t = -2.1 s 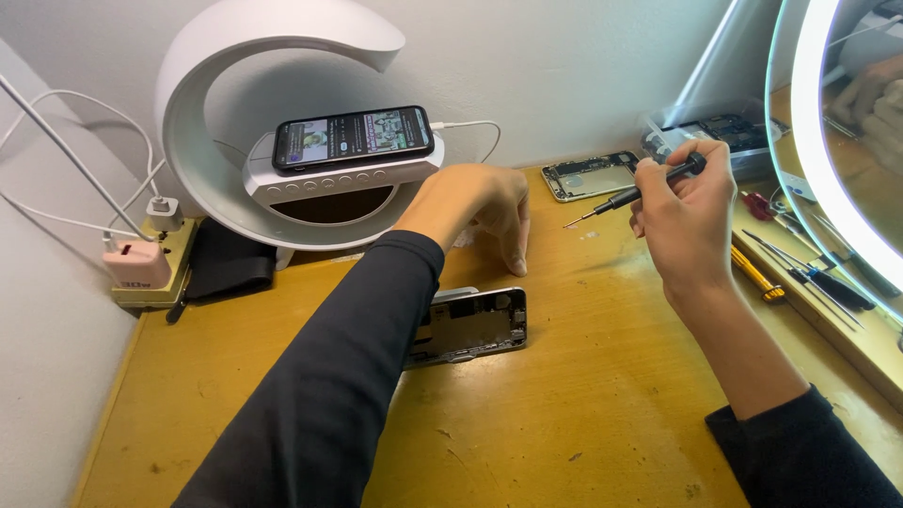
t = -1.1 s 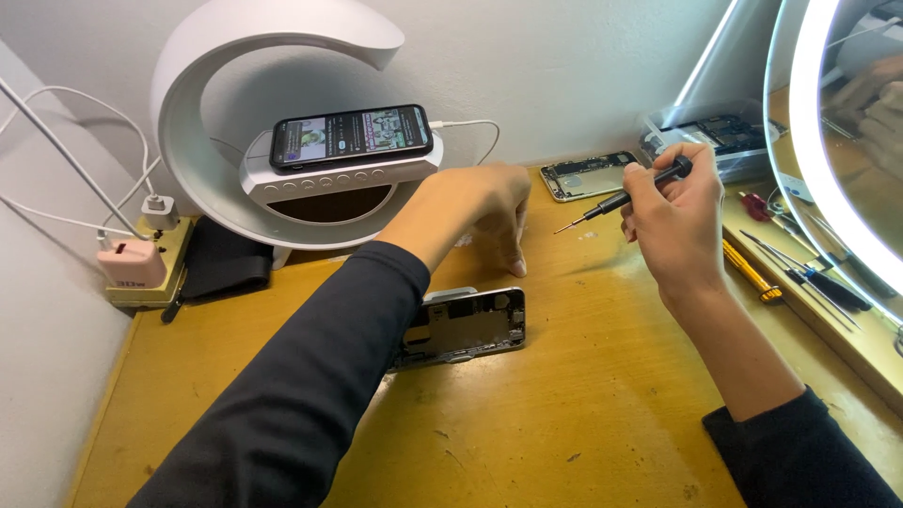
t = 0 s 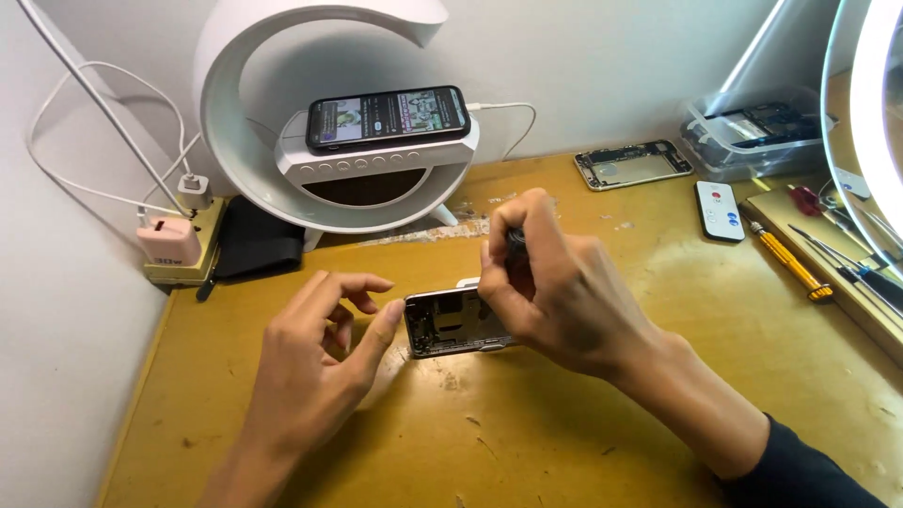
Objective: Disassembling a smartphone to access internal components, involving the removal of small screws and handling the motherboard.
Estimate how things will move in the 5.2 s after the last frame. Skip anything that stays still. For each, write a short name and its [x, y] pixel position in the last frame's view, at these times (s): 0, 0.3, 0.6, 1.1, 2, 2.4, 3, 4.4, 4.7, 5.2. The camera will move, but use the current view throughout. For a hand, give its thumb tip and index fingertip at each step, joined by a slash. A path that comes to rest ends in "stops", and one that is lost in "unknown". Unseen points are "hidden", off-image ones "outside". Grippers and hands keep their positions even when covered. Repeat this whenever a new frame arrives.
black precision screwdriver: [516, 250] [484, 258] [488, 256] [487, 256] [488, 256] [487, 255] [474, 259] [458, 269] [461, 268] [462, 257]
left hand: [398, 312]/[394, 297] [422, 336]/[407, 327] [420, 338]/[403, 339] [424, 343]/[396, 350] stops
right hand: [490, 266]/[501, 247] [469, 277]/[473, 260] [471, 277]/[474, 258] [471, 277]/[476, 257] [472, 277]/[476, 258] [474, 274]/[477, 256] [440, 267]/[471, 263] [426, 276]/[419, 241] [436, 270]/[416, 237] [456, 271]/[430, 236]

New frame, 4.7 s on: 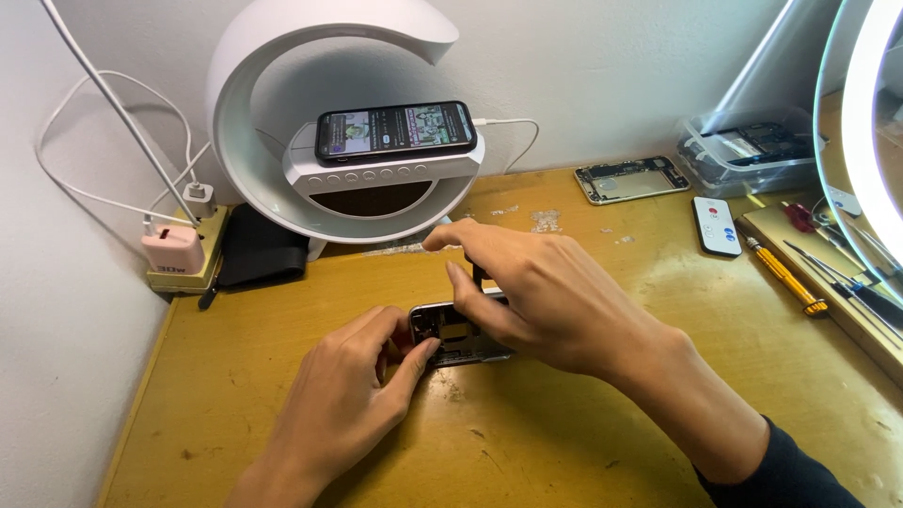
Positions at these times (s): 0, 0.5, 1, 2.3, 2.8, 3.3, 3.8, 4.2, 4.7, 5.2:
black precision screwdriver: [477, 277] [478, 265] [478, 261] [483, 261] [469, 289] [458, 279] [457, 279] [452, 282] [440, 279] [436, 282]
left hand: [433, 349]/[405, 361] [435, 350]/[408, 359] [425, 336]/[406, 322] [453, 368]/[435, 360] [442, 365]/[435, 368] [412, 333]/[406, 338] [414, 335]/[397, 349] stops
right hand: [453, 278]/[433, 244] [472, 279]/[447, 244] [460, 274]/[455, 245] [463, 271]/[459, 246] [467, 260]/[471, 234] [440, 291]/[438, 264] [441, 288]/[441, 265] [432, 293]/[422, 265] [411, 293]/[411, 233] [411, 297]/[412, 253]

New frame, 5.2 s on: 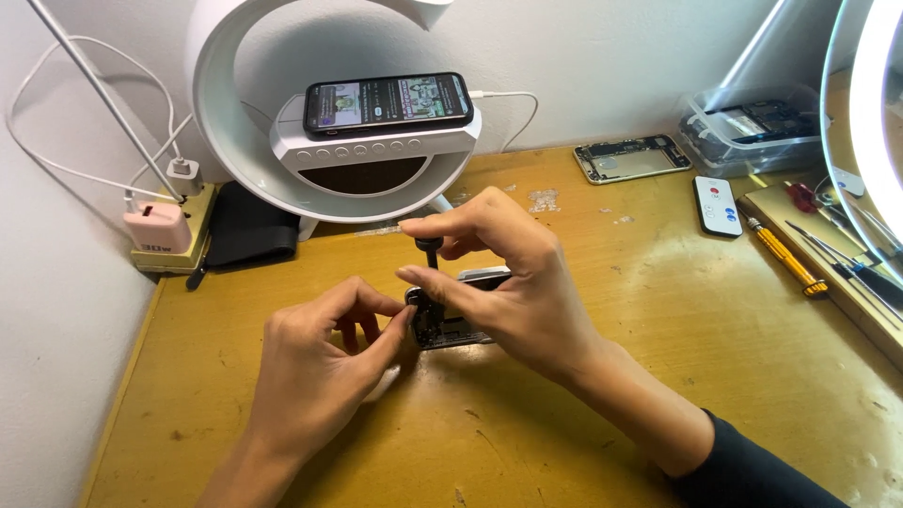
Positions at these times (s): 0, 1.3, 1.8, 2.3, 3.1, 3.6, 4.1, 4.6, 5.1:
black precision screwdriver: [432, 261] [430, 266] [449, 262] [449, 262] [478, 248] [501, 241] [555, 258] [603, 221] [621, 209]
opened smartphone chassis with motherboard: [468, 316] [468, 316] [474, 310] [474, 309] [479, 306] [487, 306] [484, 305] [442, 260] [413, 250]
white plastic phone stand: [483, 271] [483, 271] [483, 271] [483, 271] [483, 271] [483, 271] [483, 271] [483, 271] [548, 236]
left hand: [410, 318]/[396, 331] [409, 318]/[396, 329] [425, 334]/[423, 336] [437, 346]/[435, 340] [432, 346]/[434, 341] [440, 349]/[430, 351] [441, 337]/[429, 344] [386, 288]/[372, 284] [361, 275]/[349, 269]
right hand: [406, 276]/[407, 230] [420, 261]/[399, 213] [439, 238]/[433, 186] [441, 233]/[440, 182] [462, 257]/[451, 224] [485, 245]/[468, 221] [538, 200]/[524, 175] [549, 217]/[528, 201] [568, 244]/[561, 220]

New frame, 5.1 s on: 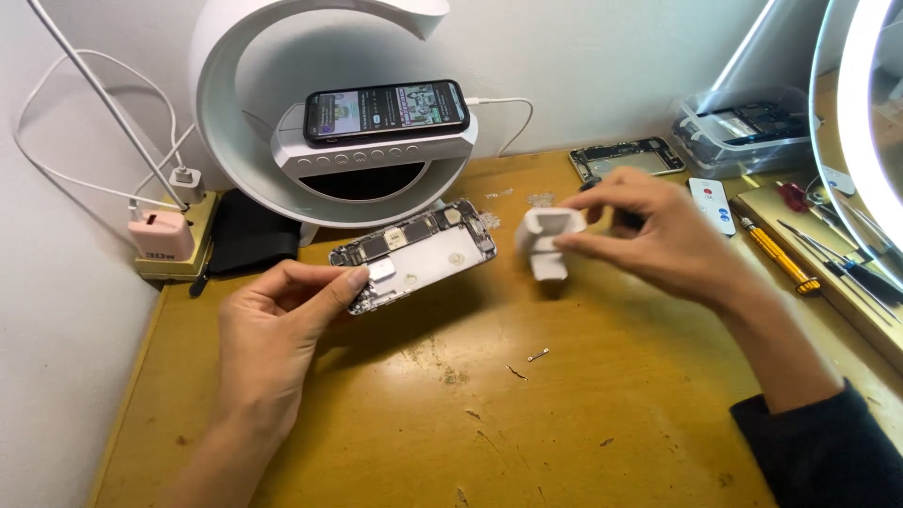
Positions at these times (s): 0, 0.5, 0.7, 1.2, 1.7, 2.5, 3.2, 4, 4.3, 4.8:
black precision screwdriver: [618, 212] [723, 203] [728, 202] [670, 142] [563, 213] [596, 290] [606, 273] [584, 281] [576, 287] [571, 283]
opened smartphone chassis with motherboard: [415, 255] [474, 275] stops
white plastic phone stand: [547, 240] [650, 211] stops
small silver metal bracket: [538, 354] [538, 354] [538, 354] [538, 354] [538, 354] [544, 337] [542, 338] stops
thin dark metal strip: [516, 373] [516, 373] [516, 373] [516, 373] [516, 373] [551, 331] [567, 318] [544, 329] [537, 332] [533, 332]
left hand: [363, 281]/[352, 275] [432, 274]/[428, 278] [438, 287]/[431, 289] [438, 322]/[430, 315] [441, 340]/[439, 326] [443, 336]/[429, 311] [419, 298]/[422, 295] stops
right hand: [567, 247]/[560, 223] [654, 215]/[664, 186] [656, 214]/[671, 193] [625, 175]/[620, 146] [515, 279]/[520, 223] [561, 344]/[569, 335] [579, 323]/[576, 314] [565, 335]/[560, 327] [558, 339]/[553, 331] [545, 336]/[549, 329]

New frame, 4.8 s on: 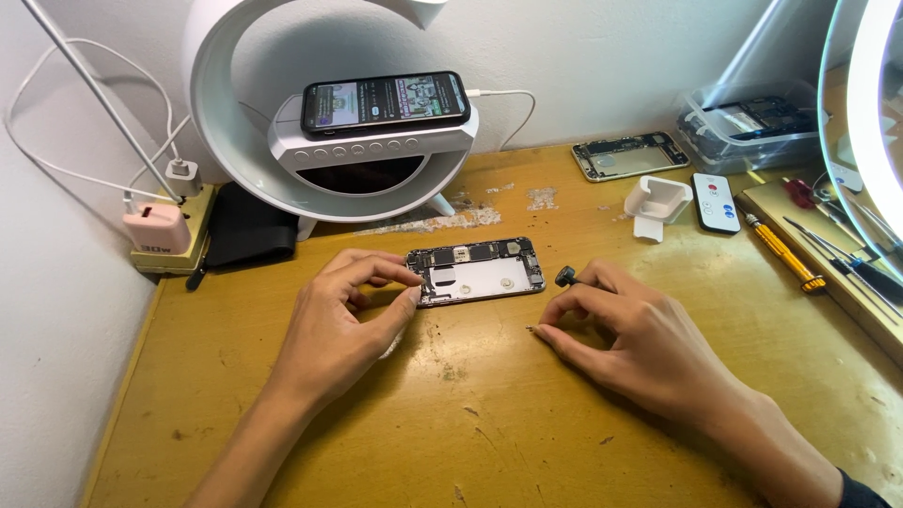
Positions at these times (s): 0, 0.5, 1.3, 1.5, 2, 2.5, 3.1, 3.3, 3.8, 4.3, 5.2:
black precision screwdriver: [571, 279] [683, 225] [438, 227] [438, 228] [436, 235] [441, 232] [438, 236] [435, 235] [423, 256] stops
small silver metal bracket: [536, 333] [632, 263] [640, 266] stops
thin dark metal strip: [532, 329] [629, 260] hidden hidden hidden hidden hidden hidden hidden hidden hidden
left hand: [416, 294]/[422, 289] [404, 286]/[405, 264] [403, 281]/[415, 246] [407, 280]/[419, 249] [413, 282]/[419, 254] [414, 285]/[420, 255] [412, 286]/[419, 257] [414, 284]/[421, 257] [413, 283]/[419, 252] [412, 288]/[420, 246] [404, 278]/[413, 250]
right hand: [544, 333]/[548, 326] [636, 271]/[650, 266] [417, 241]/[434, 181] [410, 249]/[439, 167] [410, 252]/[428, 182] [413, 249]/[432, 181] [412, 254]/[429, 187] [411, 251]/[427, 187] [409, 279]/[406, 220] [396, 284]/[404, 216] [403, 273]/[408, 209]

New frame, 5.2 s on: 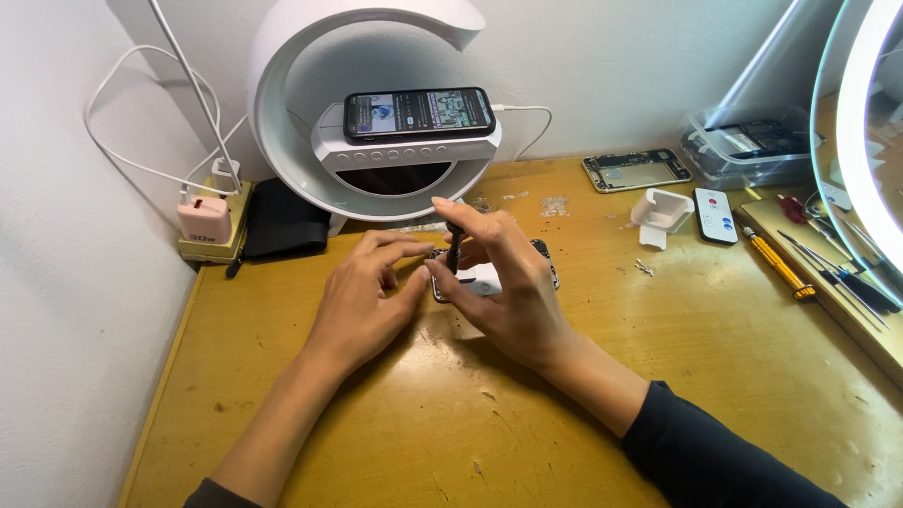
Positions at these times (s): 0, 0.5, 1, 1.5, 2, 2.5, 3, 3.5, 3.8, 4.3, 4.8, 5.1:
black precision screwdriver: [454, 250] [475, 232] [459, 238] [458, 241] [447, 251] [440, 256] [442, 255] [444, 249] [447, 247] [462, 233] stops
left hand: [427, 272]/[434, 248] [444, 290]/[438, 288] [426, 295]/[421, 292] [428, 297]/[423, 289] [432, 291]/[426, 276] [442, 293]/[436, 250] [425, 299]/[436, 250] [384, 296]/[435, 255] [392, 299]/[436, 253] [432, 298]/[436, 287] [426, 296]/[422, 291] [427, 295]/[423, 290]
right hand: [431, 265]/[441, 207] [446, 249]/[489, 179] [434, 262]/[458, 194] [432, 263]/[452, 198] [425, 270]/[435, 213] [428, 268]/[423, 218] [419, 281]/[427, 214] [452, 277]/[431, 207] [450, 271]/[435, 202] [436, 252]/[468, 183] [440, 244]/[462, 184] [440, 243]/[462, 183]

